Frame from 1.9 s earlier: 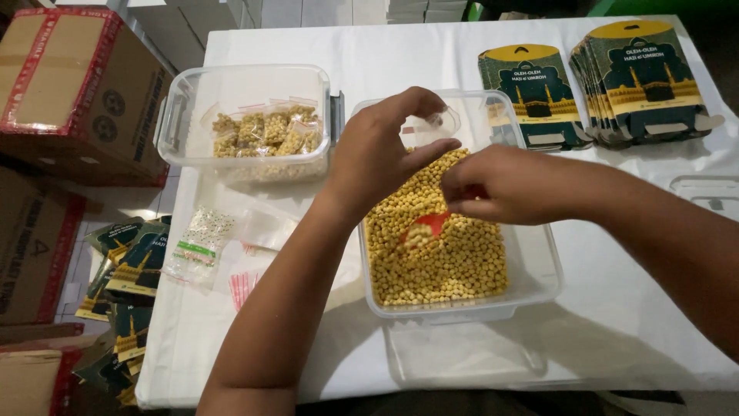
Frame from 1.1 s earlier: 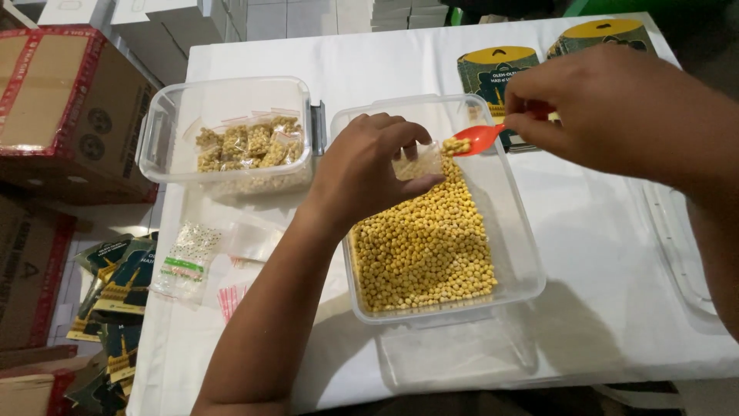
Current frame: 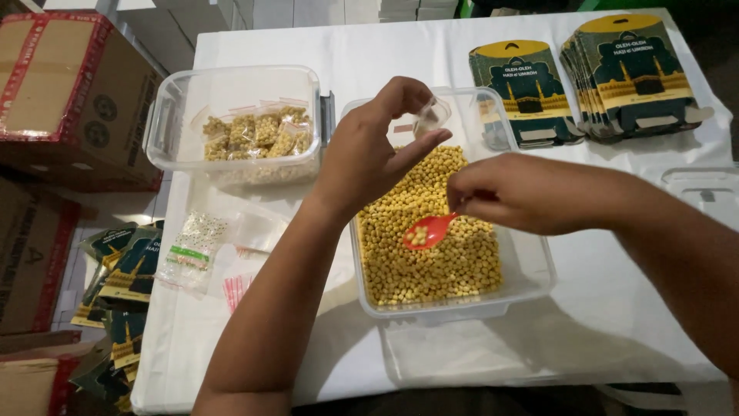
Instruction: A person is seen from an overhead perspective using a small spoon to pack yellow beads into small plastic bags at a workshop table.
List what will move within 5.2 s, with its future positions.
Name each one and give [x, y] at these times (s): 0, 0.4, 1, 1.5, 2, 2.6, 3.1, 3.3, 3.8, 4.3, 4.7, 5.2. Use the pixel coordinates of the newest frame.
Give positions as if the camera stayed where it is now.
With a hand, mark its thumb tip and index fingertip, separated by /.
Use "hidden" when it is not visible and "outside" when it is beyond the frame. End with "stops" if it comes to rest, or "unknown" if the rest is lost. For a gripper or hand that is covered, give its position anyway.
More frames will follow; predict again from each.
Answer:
small red plastic spoon: [442, 223] [506, 147] [480, 128] [483, 149] [426, 250] [504, 162] [500, 123] [502, 121] [502, 122] [510, 106] [441, 260] [481, 181]
small clear zip bag: [428, 119] [429, 148] [425, 152] [426, 120] [425, 116] [429, 145] [430, 151] [430, 151] [429, 151] [433, 125] [419, 114] [423, 118]
left hand: [447, 135]/[425, 105] [457, 162]/[437, 130] [453, 173]/[438, 134] [447, 137]/[423, 106] [446, 133]/[422, 100] [453, 156]/[438, 128] [454, 158]/[436, 135] [455, 159]/[435, 131] [457, 163]/[439, 130] [444, 140]/[429, 113] [428, 113]/[419, 92] [438, 127]/[423, 97]
right hand: [459, 213]/[462, 223] [538, 141]/[529, 140] [516, 117]/[516, 125] [531, 146]/[520, 152] [439, 240]/[448, 251] [534, 154]/[531, 157] [527, 112]/[529, 108] [533, 106]/[537, 103] [532, 108]/[539, 110] [579, 99]/[595, 126] [450, 256]/[455, 253] [504, 173]/[514, 174]

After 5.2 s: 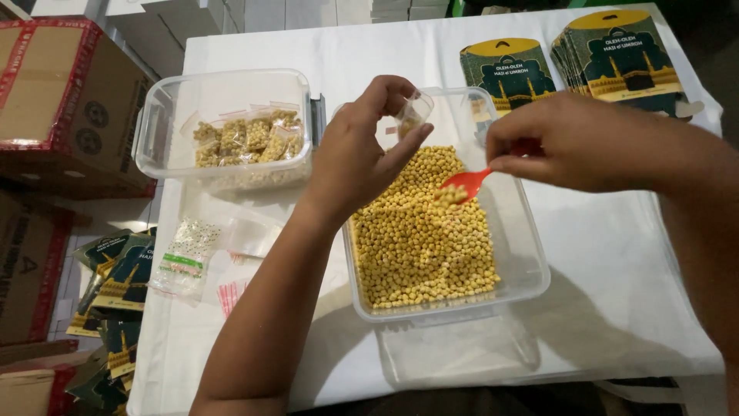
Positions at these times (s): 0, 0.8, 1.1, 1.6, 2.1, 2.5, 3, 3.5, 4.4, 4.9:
small red plastic spoon: [473, 180] [489, 114] [498, 102] [490, 111] [454, 210] [436, 241] [493, 145] [495, 104] [423, 230] [423, 230]
small clear zip bag: [412, 118] [419, 145] [426, 131] [419, 146] [416, 137] [402, 111] [415, 140] [410, 134] [420, 139] [427, 136]
left hand: [428, 127]/[411, 97] [441, 156]/[424, 124] [437, 141]/[422, 114] [441, 154]/[425, 123] [440, 145]/[421, 117] [415, 111]/[402, 88] [436, 150]/[423, 121] [433, 142]/[416, 116] [415, 115]/[410, 120] [417, 117]/[413, 122]
right hand: [496, 171]/[505, 172] [515, 102]/[520, 102] [526, 93]/[532, 92] [519, 96]/[532, 97] [463, 200]/[457, 196] [447, 232]/[454, 239] [522, 142]/[525, 139] [523, 87]/[560, 109] [438, 116]/[441, 118] [439, 111]/[436, 117]

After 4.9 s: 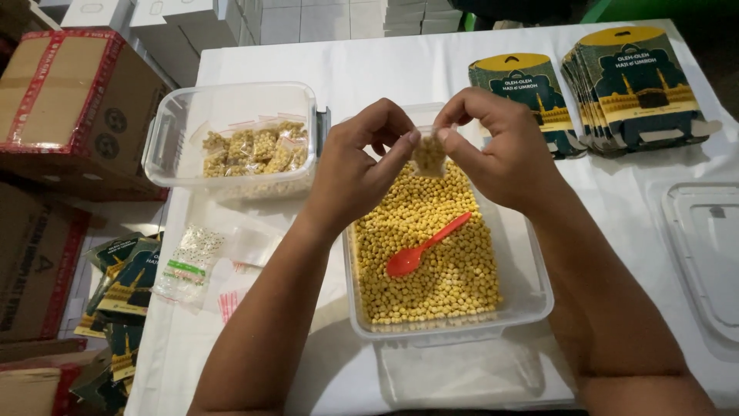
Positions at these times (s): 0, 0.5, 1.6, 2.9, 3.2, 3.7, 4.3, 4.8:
small clear zip bag: hidden hidden hidden [240, 311] [217, 315] [411, 160] [437, 141] [431, 149]
left hand: [418, 135]/[414, 140] [408, 132]/[408, 139] [192, 132]/[201, 135] [250, 329]/[255, 328] [242, 313]/[242, 309] [415, 170]/[414, 104] [420, 143]/[429, 121] [430, 142]/[417, 146]
right hand: [441, 129]/[439, 135] [439, 128]/[444, 134] [414, 165]/[409, 142] [409, 192]/[414, 180] [413, 194]/[416, 184] [431, 162]/[436, 157] [451, 141]/[440, 148] [425, 149]/[438, 153]

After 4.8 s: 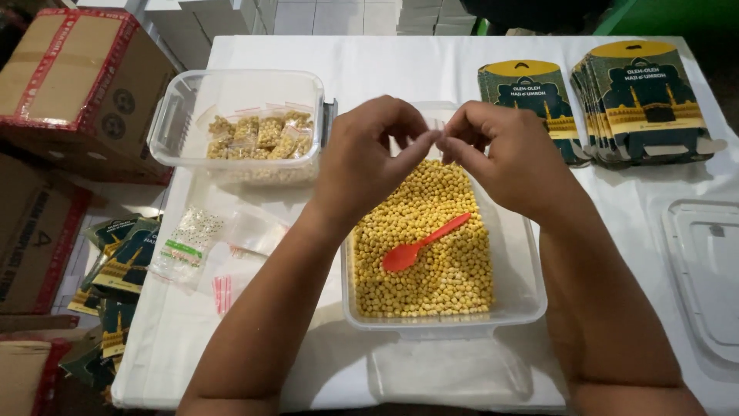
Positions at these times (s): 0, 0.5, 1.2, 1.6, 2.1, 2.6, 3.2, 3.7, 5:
small red plastic spoon: [424, 243] [424, 243] [424, 243] [424, 243] [424, 243] [424, 243] [419, 252] [410, 273] [505, 148]
small clear zip bag: [436, 143] [429, 144] [432, 145] [443, 140] [447, 144] [450, 147] [418, 137] [417, 139] [428, 167]
left hand: [435, 136]/[422, 139] [430, 130]/[435, 130] [429, 150]/[428, 144] [446, 156]/[456, 105] [451, 157]/[456, 119] [450, 162]/[450, 142] [435, 157]/[429, 119] [431, 155]/[425, 118] [452, 194]/[442, 149]
right hand: [431, 144]/[443, 149] [430, 145]/[433, 149] [435, 139]/[443, 146] [448, 131]/[445, 147] [440, 134]/[454, 148] [434, 145]/[462, 157] [434, 249]/[427, 241] [421, 274]/[418, 273] [528, 152]/[519, 142]

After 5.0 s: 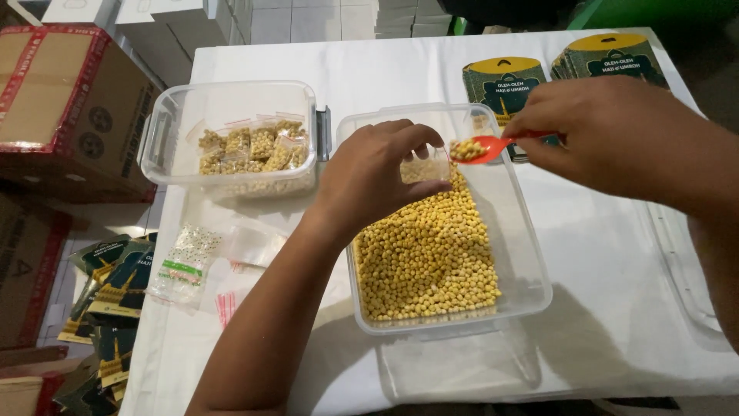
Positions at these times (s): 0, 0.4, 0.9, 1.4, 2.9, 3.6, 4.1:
small red plastic spoon: [498, 144] [496, 145] [426, 232] [432, 240] [518, 146] [501, 145] [473, 186]
small clear zip bag: [425, 168] [425, 169] [412, 139] [413, 140] [428, 160] [431, 164] [421, 138]
left hand: [450, 193]/[438, 149] [450, 192]/[438, 149] [433, 158]/[423, 116] [430, 156]/[425, 118] [452, 184]/[442, 142] [453, 189]/[445, 146] [449, 158]/[427, 123]
right hand: [520, 147]/[510, 137] [523, 143]/[529, 155] [441, 226]/[435, 229] [451, 231]/[436, 243] [545, 143]/[537, 131] [522, 139]/[534, 149] [490, 184]/[480, 181]

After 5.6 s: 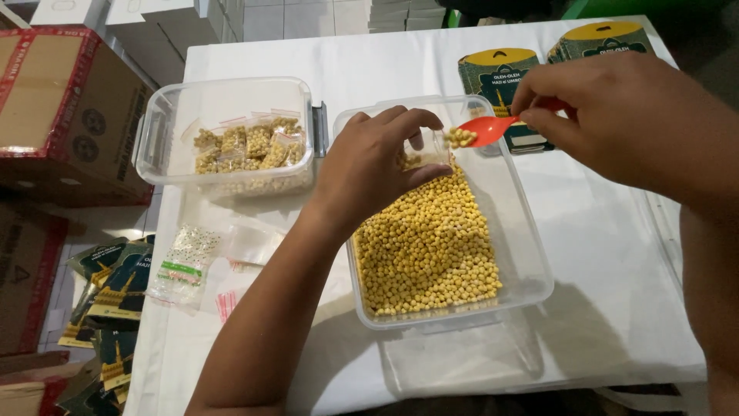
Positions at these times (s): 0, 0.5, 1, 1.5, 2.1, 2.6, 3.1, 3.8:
small red plastic spoon: [500, 125] [505, 122] [499, 118] [425, 262] [474, 198] [500, 123] stops
small clear zip bag: [425, 153] [424, 149] [423, 152] [422, 127] [420, 129] [426, 145] [421, 146] [420, 153]
left hand: [450, 177]/[436, 132] [449, 173]/[434, 133] [449, 176]/[435, 134] [440, 140]/[421, 107] [437, 145]/[426, 111] [442, 171]/[446, 108] [442, 158]/[444, 89] [434, 165]/[450, 97]
right hand: [530, 116]/[528, 113] [535, 113]/[532, 109] [528, 114]/[541, 119] [448, 256]/[443, 257] [499, 193]/[489, 193] [526, 113]/[531, 115] [524, 116]/[522, 116] [520, 116]/[533, 117]

